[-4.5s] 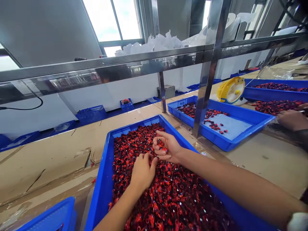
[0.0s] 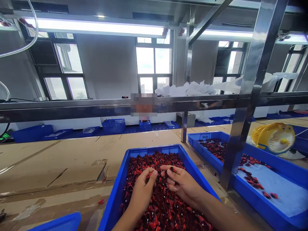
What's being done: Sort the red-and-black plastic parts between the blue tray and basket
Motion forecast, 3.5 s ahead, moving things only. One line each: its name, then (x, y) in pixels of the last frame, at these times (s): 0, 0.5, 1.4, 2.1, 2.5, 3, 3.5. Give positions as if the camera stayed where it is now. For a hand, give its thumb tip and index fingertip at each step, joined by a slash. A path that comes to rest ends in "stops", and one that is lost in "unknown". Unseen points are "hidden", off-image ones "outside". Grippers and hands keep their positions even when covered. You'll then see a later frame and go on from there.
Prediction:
handful of red-and-black plastic parts: (170, 173) (183, 183) (171, 217) (168, 202) (166, 197) (162, 194) (160, 191)
left hand: (157, 171)/(158, 177) (163, 175)/(164, 181) unknown
right hand: (167, 171)/(165, 169) (176, 174)/(176, 181) (160, 189)/(158, 194) (173, 184)/(166, 184) (183, 165)/(179, 169) (179, 167)/(174, 172) (176, 165)/(169, 171)

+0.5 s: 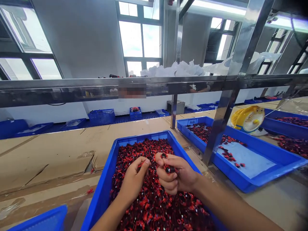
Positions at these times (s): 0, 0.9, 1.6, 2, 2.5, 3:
handful of red-and-black plastic parts: (168, 167) (156, 197) (154, 185) (152, 181) (148, 179) (147, 176)
right hand: (161, 159)/(162, 165) (146, 174)/(144, 179) (158, 169)/(152, 170) (168, 149)/(164, 154) (164, 153)/(159, 158) (163, 150)/(155, 157)

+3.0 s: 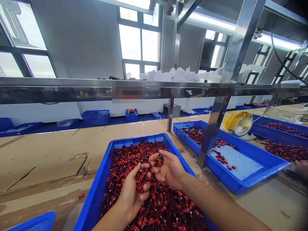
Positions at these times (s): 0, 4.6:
left hand: (144, 164)/(147, 166) (160, 176)/(163, 182)

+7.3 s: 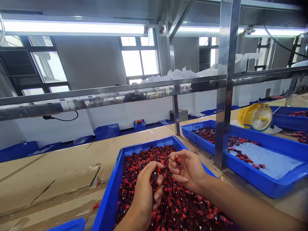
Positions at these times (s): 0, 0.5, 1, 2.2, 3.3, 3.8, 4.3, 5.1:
handful of red-and-black plastic parts: (155, 180) (154, 182) (164, 171) (173, 165) hidden hidden (153, 171) (155, 182)
left hand: (156, 161)/(162, 166) (156, 164)/(160, 163) (163, 165)/(155, 151) (156, 162)/(154, 177) unknown
right hand: (173, 153)/(172, 161) (161, 166)/(157, 165) (169, 157)/(164, 165) (169, 151)/(167, 162) unknown

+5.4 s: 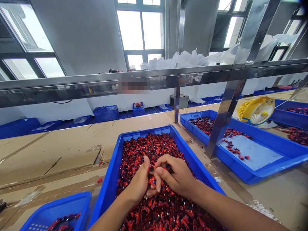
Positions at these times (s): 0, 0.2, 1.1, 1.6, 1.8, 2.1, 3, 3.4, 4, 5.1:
handful of red-and-black plastic parts: (152, 178) (152, 178) (152, 163) (157, 165) (171, 165) (168, 169) (165, 173) (170, 163) (172, 164) (165, 161)
left hand: (148, 157)/(156, 190) (149, 159)/(156, 194) (156, 161)/(150, 143) (156, 161)/(152, 146) (148, 151)/(147, 142) (154, 158)/(151, 146) (160, 165)/(159, 155) (146, 157)/(147, 149) (145, 156)/(149, 145) (153, 156)/(153, 151)
right hand: (157, 171)/(156, 167) (155, 175)/(151, 164) (160, 158)/(156, 150) (160, 164)/(156, 158) (164, 152)/(163, 162) (158, 155)/(158, 165) (156, 160)/(157, 168) (165, 153)/(162, 153) (166, 148)/(165, 158) (159, 162)/(161, 160)

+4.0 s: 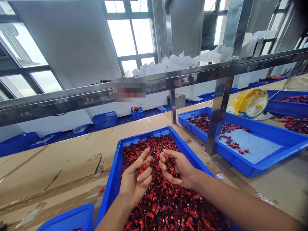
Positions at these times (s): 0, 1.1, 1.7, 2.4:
handful of red-and-black plastic parts: (170, 166) (163, 164) (156, 167) (157, 168)
left hand: (144, 160)/(147, 149) (152, 159)/(152, 155) (146, 154)/(152, 161) (153, 160)/(155, 164)
right hand: (164, 150)/(163, 161) (158, 165)/(159, 162) (157, 168)/(148, 157) (156, 165)/(152, 158)

